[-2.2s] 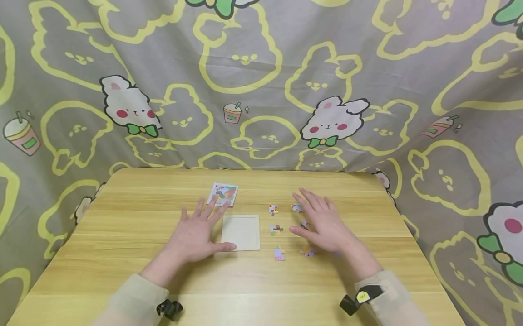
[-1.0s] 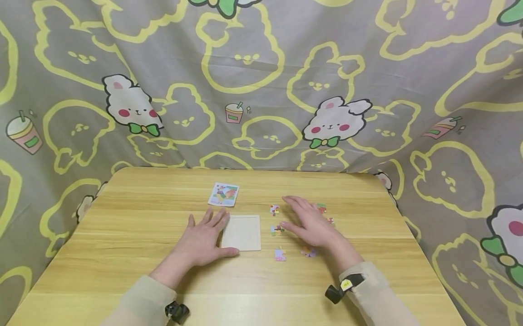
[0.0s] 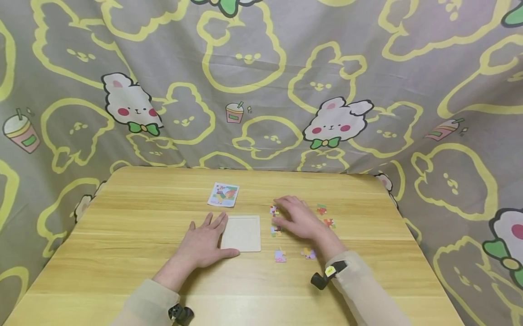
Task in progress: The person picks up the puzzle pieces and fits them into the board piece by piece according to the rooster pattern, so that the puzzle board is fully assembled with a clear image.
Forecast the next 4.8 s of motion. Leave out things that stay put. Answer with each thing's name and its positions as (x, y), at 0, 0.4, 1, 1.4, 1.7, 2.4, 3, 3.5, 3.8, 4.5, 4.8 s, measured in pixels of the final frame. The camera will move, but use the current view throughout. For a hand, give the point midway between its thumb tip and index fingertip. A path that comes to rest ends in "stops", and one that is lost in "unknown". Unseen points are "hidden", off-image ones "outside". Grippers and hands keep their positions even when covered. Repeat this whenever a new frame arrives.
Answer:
pink, white and yellow corner puzzle piece: (275, 211) (275, 211) (274, 211) (275, 212) (275, 214) (275, 214) (273, 211) (265, 212) (258, 214) (248, 217) (245, 219)
right hand: (274, 211) (271, 212) (271, 214) (271, 216) (272, 216) (274, 215) (273, 211) (264, 212) (258, 212) (248, 216) (243, 219)

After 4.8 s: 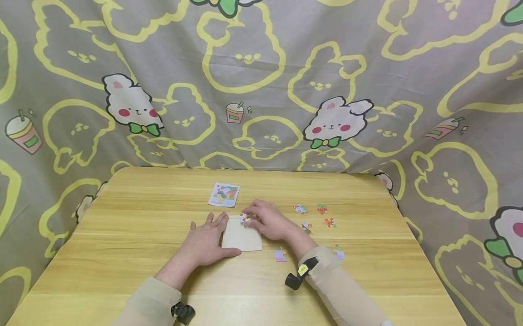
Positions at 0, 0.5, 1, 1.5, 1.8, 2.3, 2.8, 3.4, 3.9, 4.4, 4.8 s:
pink, white and yellow corner puzzle piece: (245, 219) (238, 221) stops
right hand: (244, 219) (236, 222) (233, 224) (232, 224) (233, 224) (233, 223) (239, 219) (262, 213) (280, 209) (292, 209) (297, 209)

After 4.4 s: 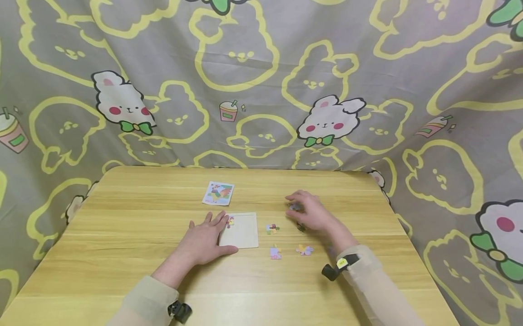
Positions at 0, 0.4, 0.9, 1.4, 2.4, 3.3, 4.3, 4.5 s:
light blue edge puzzle piece: (296, 206) (295, 206) (294, 208) (292, 208) (283, 208) (265, 212) (245, 217) (242, 218)
right hand: (286, 207) (291, 207) (294, 209) (290, 209) (282, 209) (263, 213) (243, 218) (241, 219)

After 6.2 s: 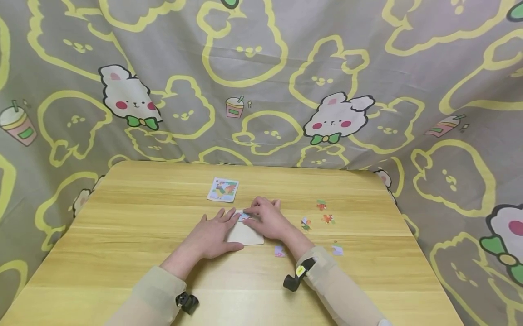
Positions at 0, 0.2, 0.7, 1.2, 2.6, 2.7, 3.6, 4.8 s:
right hand: (243, 218) (243, 218) (244, 218) (244, 218) (275, 216) (280, 214) (316, 202) (322, 205)

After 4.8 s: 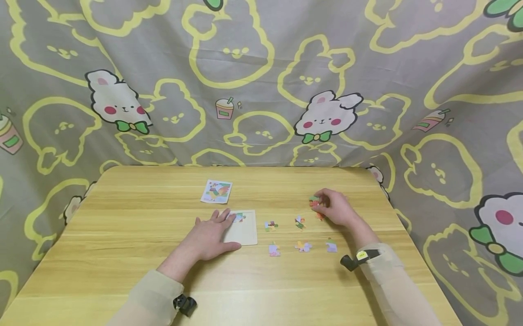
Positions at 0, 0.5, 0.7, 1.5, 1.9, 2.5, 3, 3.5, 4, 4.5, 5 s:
green and red corner puzzle piece: (315, 202) (313, 201) (310, 201) (289, 200) (279, 202) (264, 207) (256, 212) (248, 216) stops
right hand: (315, 203) (314, 203) (312, 201) (290, 200) (279, 203) (265, 209) (257, 211) (248, 217) (246, 219) stops

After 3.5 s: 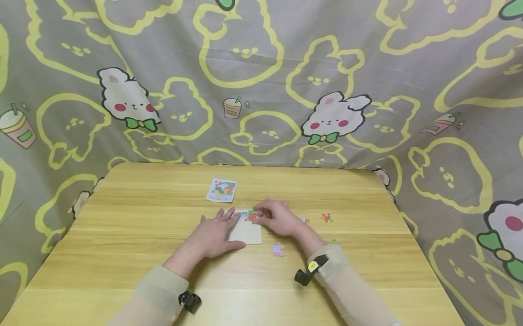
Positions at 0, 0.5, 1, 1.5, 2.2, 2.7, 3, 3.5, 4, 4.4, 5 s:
blue, brown and yellow puzzle piece: (275, 225) (275, 225) (275, 225) (275, 225) (275, 225) (275, 225) (275, 225) (276, 225) (276, 224) (275, 225) (259, 224)
right hand: (254, 216) (251, 218) (250, 219) (250, 219) (252, 217) (266, 217) (273, 224) (276, 229) (273, 228) (272, 229) (255, 227)

